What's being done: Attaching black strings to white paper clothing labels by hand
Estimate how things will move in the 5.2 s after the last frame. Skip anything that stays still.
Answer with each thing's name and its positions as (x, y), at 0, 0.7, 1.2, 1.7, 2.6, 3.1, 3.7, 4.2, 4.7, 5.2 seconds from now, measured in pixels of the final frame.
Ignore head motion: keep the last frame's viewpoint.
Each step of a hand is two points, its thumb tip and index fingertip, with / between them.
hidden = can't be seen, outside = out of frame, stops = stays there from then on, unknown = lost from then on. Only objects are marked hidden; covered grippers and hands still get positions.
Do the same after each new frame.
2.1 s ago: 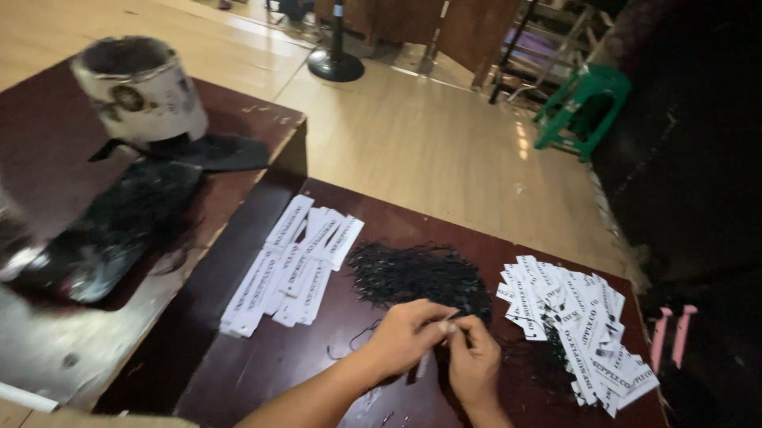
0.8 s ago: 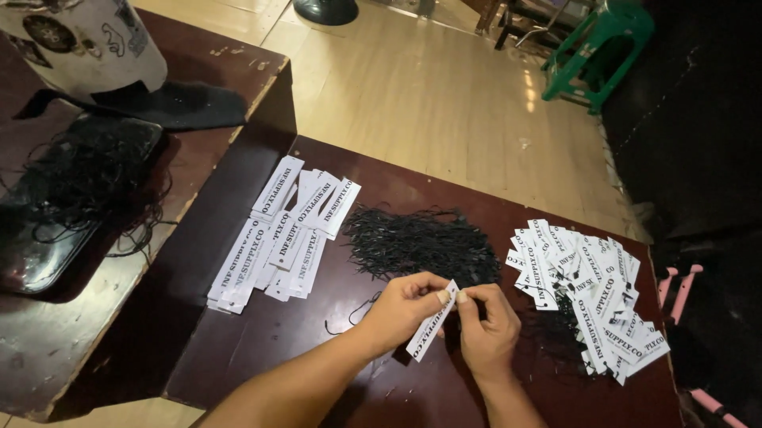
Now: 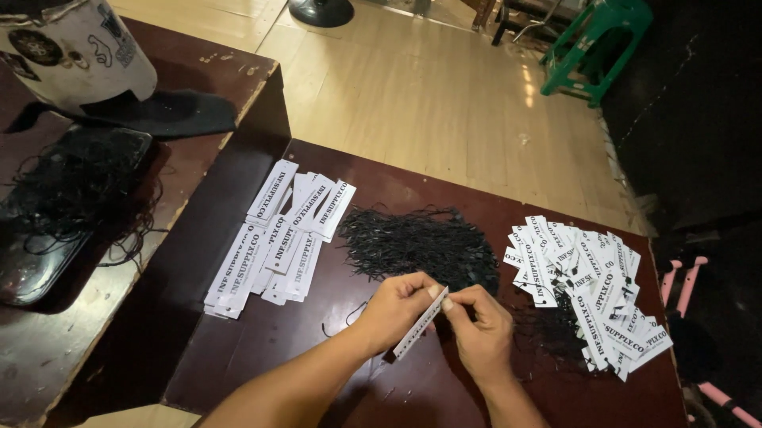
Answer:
white paper clothing label: (420, 323) (452, 325) (433, 320) (475, 342) (515, 278) (491, 274) (568, 279) (568, 296) (655, 352) (657, 355)
black tag string: (446, 297) (436, 297) (431, 297) (437, 301) (450, 295) (443, 299) (499, 300) (502, 315) (575, 367) (585, 371)
left hand: (441, 288)/(441, 301) (440, 295)/(432, 303) (434, 291)/(428, 299) (429, 297)/(429, 297) (422, 269)/(412, 279) (414, 270)/(406, 284) (442, 315)/(434, 319) (443, 309)/(444, 308) (435, 309)/(434, 316) (441, 321)/(441, 323)
right hand: (447, 299)/(447, 304) (442, 307)/(439, 307) (434, 320)/(440, 302) (432, 315)/(449, 306) (480, 290)/(476, 292) (465, 293)/(457, 291) (524, 284)/(531, 271) (525, 308)/(528, 299) (606, 359)/(618, 364) (625, 368)/(635, 365)

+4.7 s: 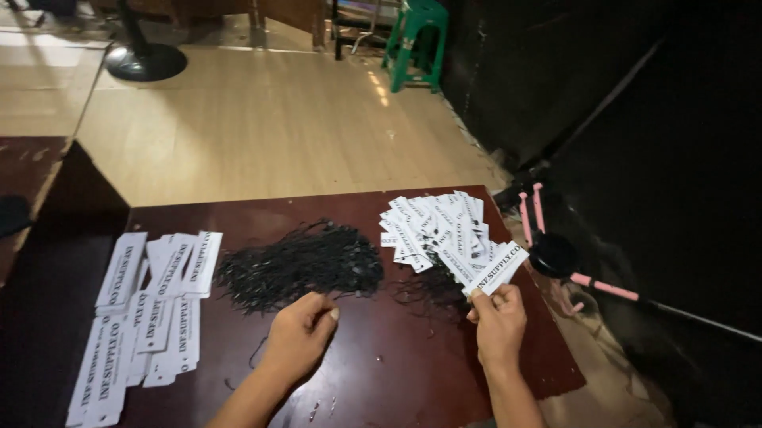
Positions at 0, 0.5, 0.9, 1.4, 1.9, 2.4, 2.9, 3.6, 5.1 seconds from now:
black tag string: hidden hidden hidden hidden hidden (328, 313) (335, 308) (350, 290) (342, 311)
left hand: (332, 314)/(333, 320) (342, 322)/(343, 324) (338, 323)/(343, 323) (328, 306)/(336, 301) (293, 285)/(300, 276) (320, 313)/(316, 318) (326, 316)/(331, 289) (304, 288)/(307, 294) (294, 281)/(297, 281)
right hand: (476, 292)/(484, 291) (496, 292)/(504, 286) (498, 292)/(512, 280) (481, 274)/(489, 256) (336, 319)/(331, 320) (329, 318)/(344, 321) (348, 308)/(353, 311) (380, 282)/(374, 279) (361, 318)/(354, 319)

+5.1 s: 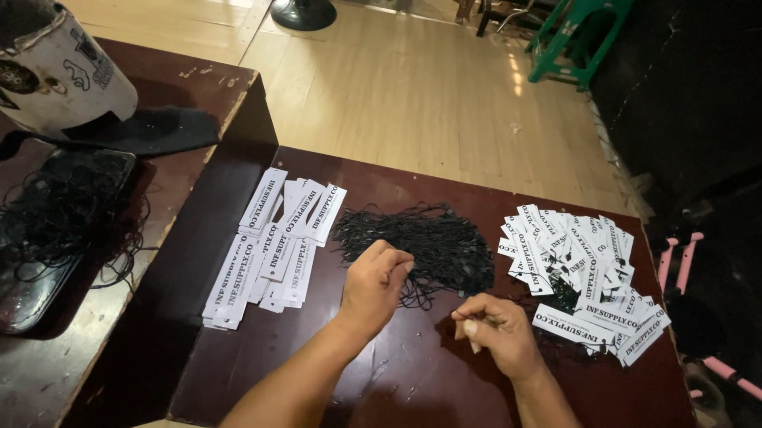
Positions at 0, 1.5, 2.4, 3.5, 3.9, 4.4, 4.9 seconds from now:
white paper clothing label: hidden hidden hidden hidden hidden (285, 275) (389, 323)
black tag string: (446, 308) (437, 309) (434, 302) (414, 333) (413, 331) (412, 333) (412, 358)
left hand: (407, 261)/(410, 262) (437, 309)/(448, 286) (433, 303)/(445, 288) (388, 283)/(383, 271) (295, 262)/(271, 253) (265, 285)/(271, 270) (370, 308)/(366, 282)
right hand: (465, 323)/(456, 320) (437, 317)/(440, 321) (439, 310)/(435, 317) (438, 311)/(435, 319) (434, 307)/(438, 319) (436, 306)/(437, 323) (415, 340)/(416, 347)

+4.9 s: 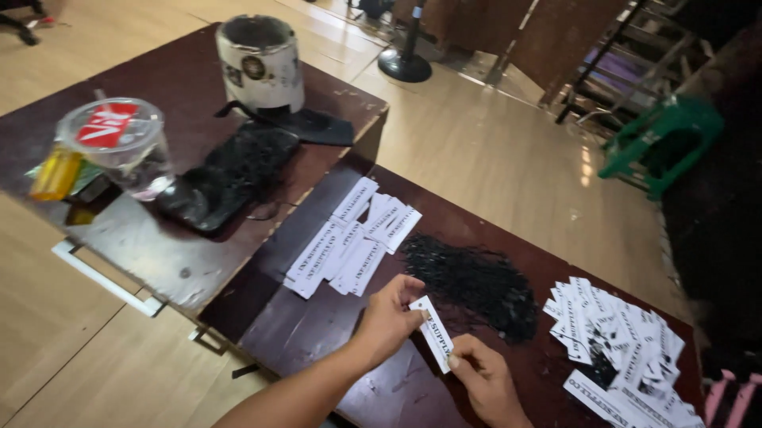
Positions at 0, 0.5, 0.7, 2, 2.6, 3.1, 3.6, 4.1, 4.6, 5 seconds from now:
white paper clothing label: (433, 334) (461, 321) (458, 334) (471, 343) (476, 321) (527, 312) (558, 312) (611, 378) outside outside
black tag string: (445, 372) (454, 365) (462, 363) (462, 362) (469, 347) (492, 345) (502, 340) (534, 371) outside outside
left hand: (422, 315)/(423, 292) (469, 291)/(468, 284) (474, 305)/(475, 305) (469, 323)/(467, 325) (461, 296)/(455, 304) (471, 341)/(461, 340) (467, 321)/(458, 324) (479, 350)/(482, 345) (474, 345)/(471, 346) (476, 346)/(476, 346)
right hand: (452, 357)/(451, 364) (477, 345)/(477, 352) (490, 337)/(488, 347) (489, 342)/(493, 345) (489, 341)/(486, 344) (523, 338)/(521, 337) (543, 337)/(546, 340) (587, 406)/(594, 400) outside outside

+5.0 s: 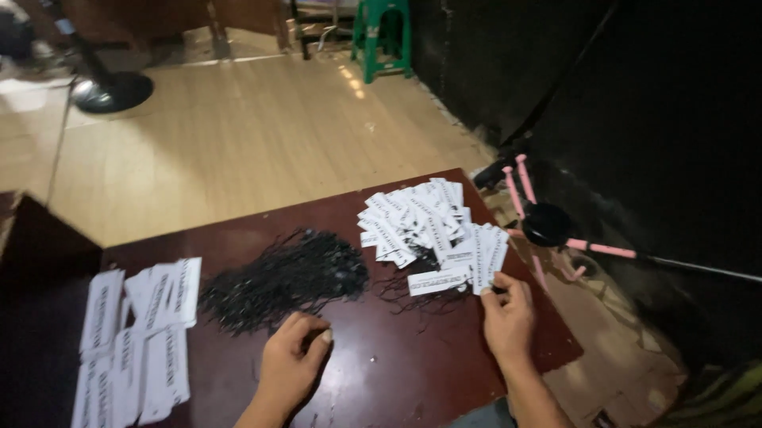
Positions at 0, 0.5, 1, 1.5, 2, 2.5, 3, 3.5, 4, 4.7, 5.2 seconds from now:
black tag string: hidden hidden hidden hidden hidden (320, 325) (323, 322) (324, 324) (338, 309) (338, 314) (340, 351)
left hand: (327, 334)/(329, 332) (301, 320)/(306, 316) (306, 328)/(313, 322) (300, 328)/(302, 325) (302, 325)/(305, 319) (306, 328)/(309, 318) (313, 337)/(315, 339) (313, 338)/(315, 313) (298, 315)/(300, 319) (276, 309)/(280, 302) (345, 342)/(336, 317)
right hand: (488, 291)/(495, 277) (393, 292)/(384, 283) (367, 305)/(357, 298) (341, 327)/(331, 313) (338, 328)/(336, 324) (338, 334)/(329, 320) (334, 329)/(337, 327) (335, 322)/(337, 325) (370, 302)/(362, 299) (367, 309)/(361, 313) (329, 347)/(332, 345)

